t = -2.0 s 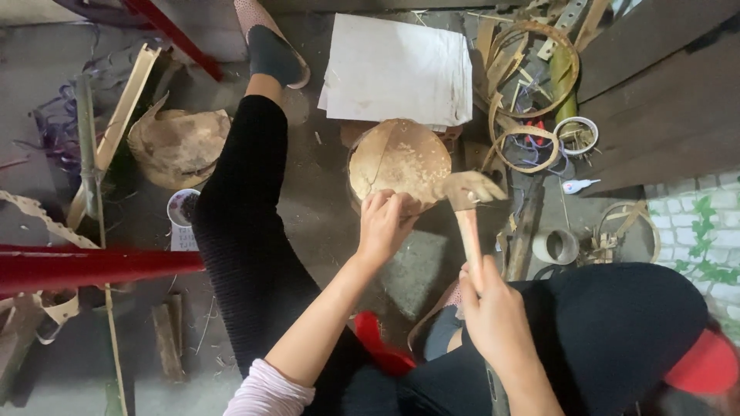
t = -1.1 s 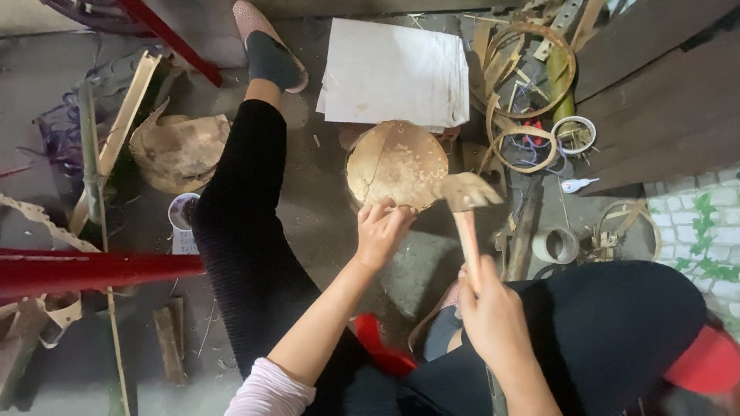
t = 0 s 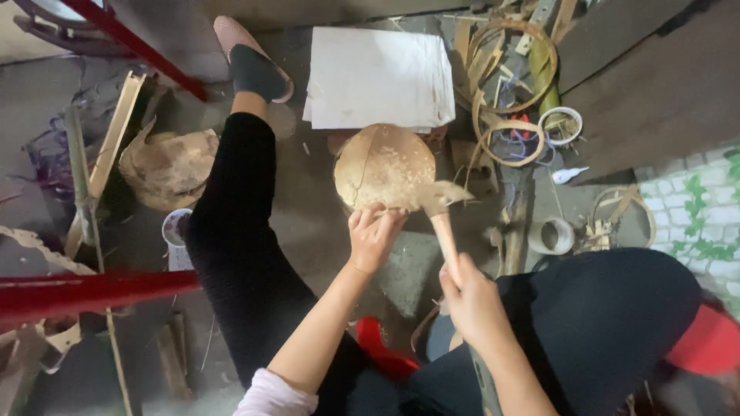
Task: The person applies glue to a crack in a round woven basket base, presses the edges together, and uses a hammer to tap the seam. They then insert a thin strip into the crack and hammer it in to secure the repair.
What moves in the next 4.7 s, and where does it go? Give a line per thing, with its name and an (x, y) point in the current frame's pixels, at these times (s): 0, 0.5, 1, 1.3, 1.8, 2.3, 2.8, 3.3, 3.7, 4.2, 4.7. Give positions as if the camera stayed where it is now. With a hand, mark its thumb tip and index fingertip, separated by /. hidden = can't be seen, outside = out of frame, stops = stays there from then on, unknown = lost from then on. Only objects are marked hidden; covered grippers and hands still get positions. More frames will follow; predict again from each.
claw hammer with wooden handle: (447, 247) (457, 243) (459, 243) (446, 246) (445, 248) (448, 247) (461, 244) (480, 242) (488, 241) (458, 242) (444, 251)
left hand: (401, 213)/(399, 214) (402, 213)/(398, 213) (398, 220)/(391, 204) (386, 221)/(385, 215) stops
right hand: (445, 280)/(447, 276) (451, 278)/(453, 274) (454, 280)/(459, 273) (445, 279)/(450, 277) (445, 282)/(451, 278) (447, 278)/(449, 275) (454, 274)/(455, 274) (466, 276)/(468, 266) (477, 275)/(474, 264) (455, 280)/(453, 264) (444, 285)/(444, 276)

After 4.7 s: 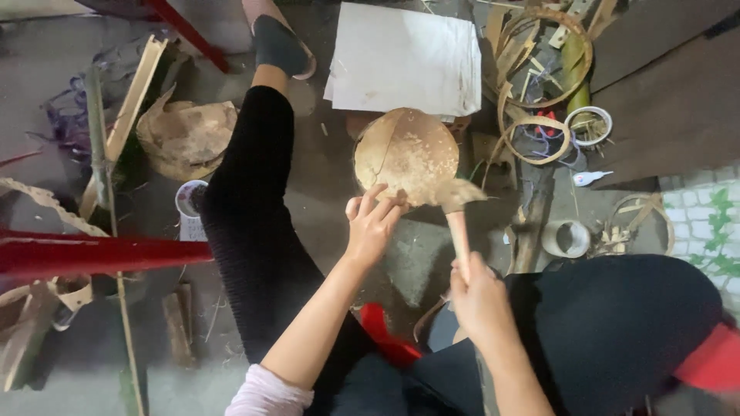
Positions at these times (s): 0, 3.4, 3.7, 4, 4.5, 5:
left hand: (400, 209)/(403, 204) (179, 209)/(177, 210) (183, 209)/(177, 201) (194, 213)/(181, 205) (151, 182)/(150, 175) (312, 190)/(320, 190)

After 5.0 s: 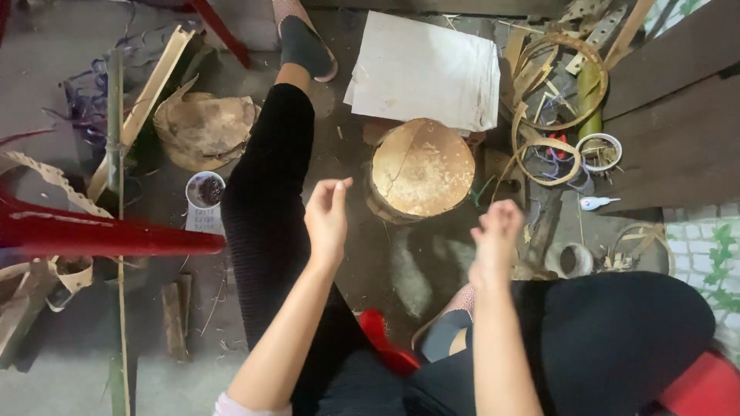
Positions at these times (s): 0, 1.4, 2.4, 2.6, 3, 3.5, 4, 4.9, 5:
left hand: (341, 185)/(348, 185) (366, 153)/(369, 144) (378, 134)/(382, 129) (384, 139)/(388, 134) (384, 137)/(386, 134) (392, 146)/(383, 134) (392, 146)/(383, 130) (393, 127)/(393, 122) (399, 127)/(397, 123)
right hand: (498, 201)/(504, 201) (404, 143)/(404, 128) (400, 142)/(403, 128) (400, 143)/(402, 128) (399, 144)/(403, 129) (405, 152)/(411, 135) (408, 157)/(413, 140) (412, 137)/(411, 132) (410, 138)/(410, 133)

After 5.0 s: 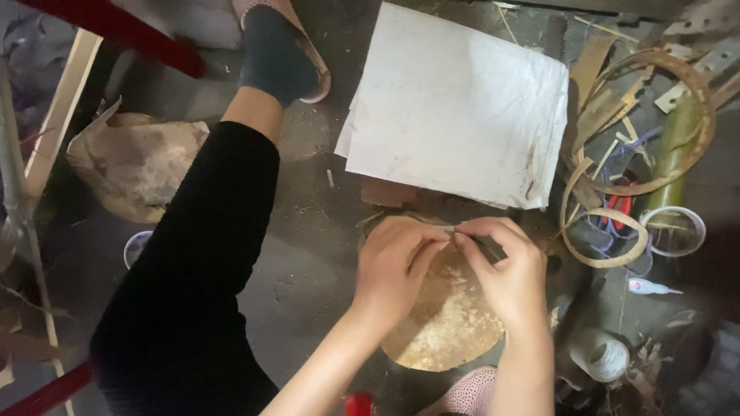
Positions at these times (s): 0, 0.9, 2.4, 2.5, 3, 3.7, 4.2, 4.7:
small metal nail: (449, 230) (459, 224) hidden (454, 230) (455, 223) (468, 222) (467, 223) hidden
left hand: (445, 243)/(444, 239) (452, 228)/(456, 228) (430, 239)/(434, 227) (433, 240)/(437, 227) (439, 236)/(445, 223) (454, 227)/(459, 223) (459, 227)/(465, 228) (453, 225)/(463, 226)
right hand: (457, 239)/(458, 234) (462, 229)/(459, 224) (457, 250)/(472, 237) (456, 250)/(472, 237) (457, 251)/(467, 228) (462, 243)/(471, 225) (462, 242)/(468, 226) (463, 239)/(463, 220)

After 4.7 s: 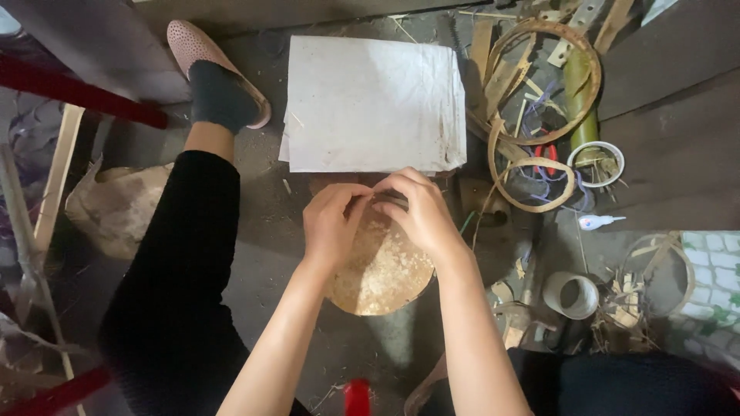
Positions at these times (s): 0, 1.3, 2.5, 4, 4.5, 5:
claw hammer with wooden handle: hidden hidden (627, 343) (399, 266) (398, 264) (392, 260)
left hand: (363, 198)/(368, 196) (359, 194)/(360, 191) (367, 205)/(354, 181) (358, 209)/(340, 196) stops
right hand: (378, 209)/(374, 193) (509, 370)/(519, 364) (612, 359)/(620, 362) (383, 283)/(403, 256) (385, 279)/(401, 254) (382, 277)/(397, 252)

